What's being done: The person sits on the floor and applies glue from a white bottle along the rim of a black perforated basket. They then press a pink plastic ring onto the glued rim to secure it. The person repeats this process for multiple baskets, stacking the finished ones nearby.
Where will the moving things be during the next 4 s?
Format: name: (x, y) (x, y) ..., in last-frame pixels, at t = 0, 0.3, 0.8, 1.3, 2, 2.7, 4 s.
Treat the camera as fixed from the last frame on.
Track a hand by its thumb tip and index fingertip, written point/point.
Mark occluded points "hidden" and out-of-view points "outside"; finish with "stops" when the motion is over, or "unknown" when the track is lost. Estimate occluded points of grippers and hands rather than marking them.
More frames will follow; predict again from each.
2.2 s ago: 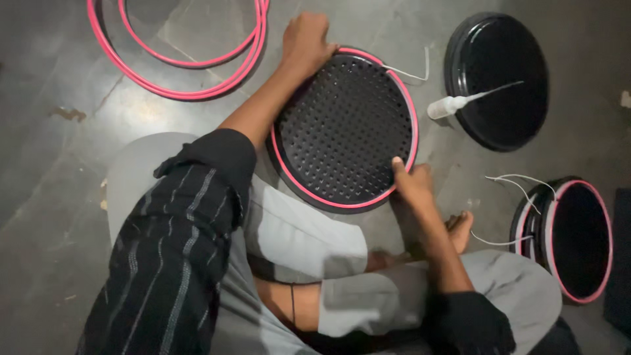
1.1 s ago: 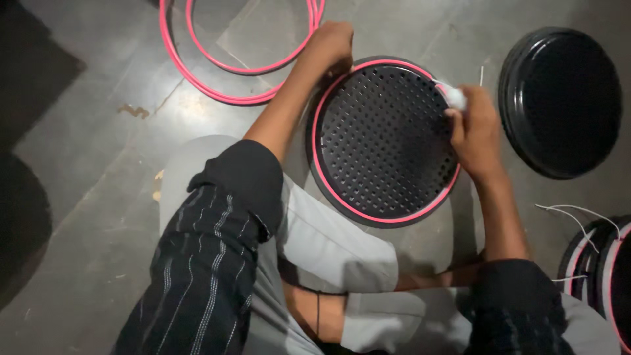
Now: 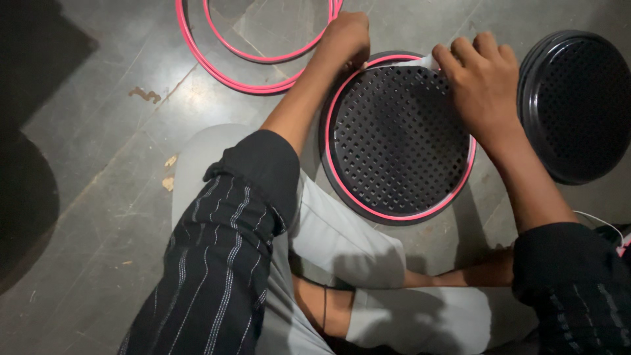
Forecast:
white glue bottle with long nozzle: (437, 62) (438, 61) (448, 58) (453, 58) (459, 58) (481, 78) (516, 162)
left hand: (354, 62)/(353, 48) (348, 62)/(356, 43) (349, 63)/(354, 44) (347, 64)/(355, 49) (357, 38)/(364, 28) (362, 63)/(360, 50) (371, 59)/(371, 46)
right hand: (451, 68)/(446, 59) (453, 67)/(448, 59) (462, 68)/(458, 55) (463, 72)/(463, 57) (474, 67)/(471, 57) (485, 93)/(488, 77) (441, 187)/(464, 201)

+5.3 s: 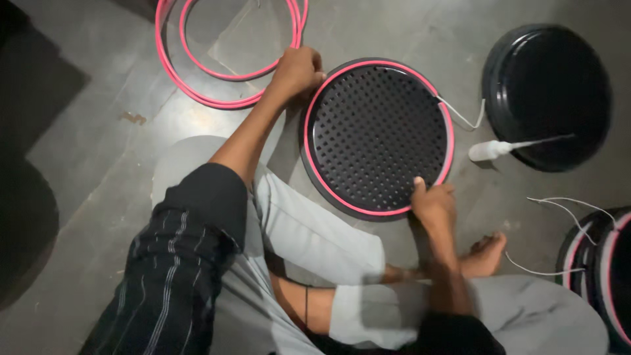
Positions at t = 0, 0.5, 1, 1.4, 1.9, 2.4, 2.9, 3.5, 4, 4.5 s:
white glue bottle with long nozzle: (489, 151) (489, 151) (489, 151) (489, 151) (472, 118) (396, 71) (381, 56) (388, 49) (439, 77) (475, 135)
left hand: (318, 76)/(315, 70) (323, 70)/(325, 66) (322, 66)/(323, 65) (333, 82)/(326, 73) (332, 84)/(320, 67) (328, 80)/(316, 66) (329, 81)/(318, 66) (328, 80)/(317, 65) (326, 83)/(316, 67) (322, 87)/(315, 76)
right hand: (418, 178)/(445, 189) (421, 178)/(446, 188) (419, 176)/(444, 187) (484, 171)/(513, 170) (459, 131)/(466, 117) (411, 89)/(392, 63) (404, 60)/(390, 52) (416, 54)/(402, 48) (457, 97)/(452, 83) (471, 141)/(492, 135)

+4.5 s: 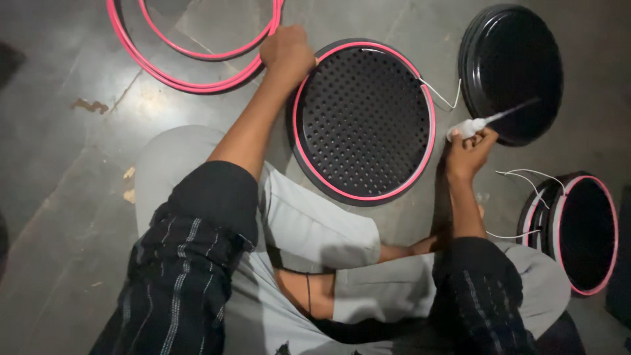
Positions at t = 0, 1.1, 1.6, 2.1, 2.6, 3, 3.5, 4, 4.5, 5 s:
black perforated basket with pink rim ring: (362, 121) (350, 122) (356, 124) (357, 122) (357, 126) (353, 127) (354, 127) (355, 130) (339, 112) (359, 119)
white glue bottle with long nozzle: (465, 129) (447, 150) (447, 150) (447, 150) (447, 150) (447, 150) (447, 150) (447, 150) (447, 150) (463, 118)
left hand: (306, 62)/(298, 48) (299, 27)/(301, 20) (290, 67)/(293, 61) (294, 70)/(294, 60) (301, 72)/(299, 54) (304, 57)/(305, 49) (303, 67)/(301, 55) (296, 78)/(296, 61) (270, 71)/(261, 71) (293, 68)/(288, 59)
right hand: (454, 132)/(476, 128) (392, 173)/(402, 192) (407, 180)/(407, 193) (411, 180)/(409, 191) (364, 172)/(366, 170) (290, 168)/(287, 159) (291, 167)/(289, 160) (292, 166)/(294, 162) (455, 148)/(462, 153) (461, 122)/(475, 110)

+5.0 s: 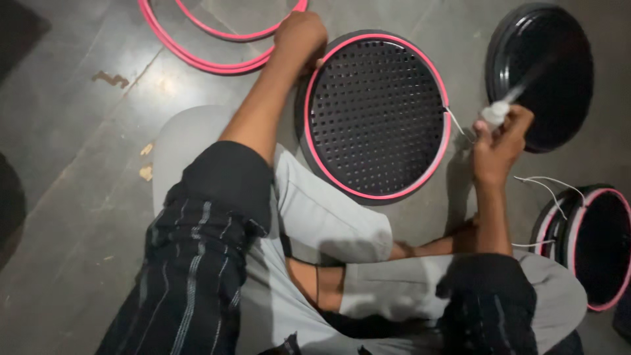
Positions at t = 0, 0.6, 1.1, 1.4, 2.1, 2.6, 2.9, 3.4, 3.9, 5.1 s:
black perforated basket with pink rim ring: (376, 116) (375, 115) (374, 114) (374, 114) (373, 114) (370, 126) (375, 145) (379, 144) (375, 144) (385, 131)
white glue bottle with long nozzle: (493, 116) (382, 53) (380, 38) (390, 30) (404, 30) (496, 150) (485, 183) (480, 185) (480, 185) (491, 155)
left hand: (313, 61)/(308, 51) (313, 46)/(314, 42) (313, 47)/(312, 44) (312, 48)/(312, 44) (317, 38)/(318, 41) (311, 52)/(310, 43) (311, 76)/(309, 68) (321, 81)/(304, 75) (344, 64)/(319, 56) (325, 59)/(321, 45)
right hand: (482, 126)/(498, 114) (416, 66)/(403, 51) (415, 42)/(399, 32) (422, 39)/(408, 29) (435, 40)/(424, 31) (483, 149)/(504, 150) (471, 175)/(496, 175) (433, 187)/(443, 203) (412, 196)/(408, 224) (475, 159)/(497, 155)

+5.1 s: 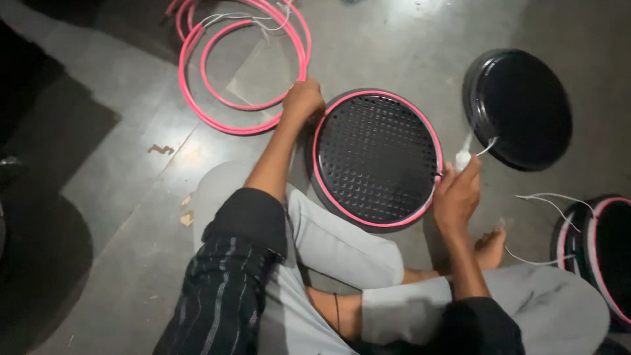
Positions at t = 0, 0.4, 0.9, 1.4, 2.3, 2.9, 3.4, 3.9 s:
black perforated basket with pink rim ring: (377, 159) (374, 157) (374, 155) (373, 157) (376, 167) (373, 179) (377, 172) (379, 166)
white glue bottle with long nozzle: (462, 162) (421, 123) (388, 101) (385, 98) (418, 99) (463, 165) (463, 153) (463, 153)
left hand: (318, 111)/(314, 101) (313, 117)/(311, 104) (312, 115)/(312, 106) (316, 116)/(315, 111) (314, 121)/(315, 106) (310, 129)/(310, 117) (320, 124)/(311, 125) (323, 124)/(311, 125)
right hand: (452, 168)/(470, 161) (424, 134)/(425, 112) (394, 102)/(384, 90) (395, 97)/(388, 88) (426, 100)/(423, 87) (464, 160)/(481, 156) (482, 175)/(510, 172) (419, 187)/(448, 191)

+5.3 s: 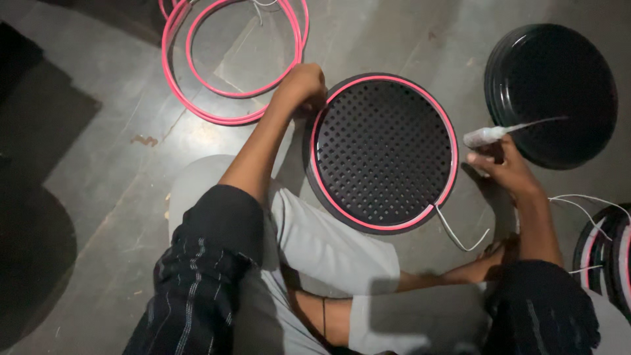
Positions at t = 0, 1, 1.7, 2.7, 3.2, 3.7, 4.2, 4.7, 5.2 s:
white glue bottle with long nozzle: (483, 137) (420, 91) (397, 82) (435, 81) (491, 139) (485, 135) (485, 135) (485, 135) (493, 135)
left hand: (317, 101)/(316, 97) (321, 109)/(312, 100) (322, 107)/(312, 100) (323, 108)/(312, 100) (322, 110)/(312, 102) (318, 108)/(306, 100) (336, 90)/(331, 83) (337, 91)/(330, 84) (336, 96)/(331, 86)
right hand: (469, 161)/(484, 135) (432, 109)/(417, 81) (407, 81)/(406, 73) (443, 95)/(444, 81) (480, 139)/(504, 129) (459, 161)/(469, 172) (435, 184)/(460, 191) (437, 182)/(461, 185) (481, 137)/(492, 128)

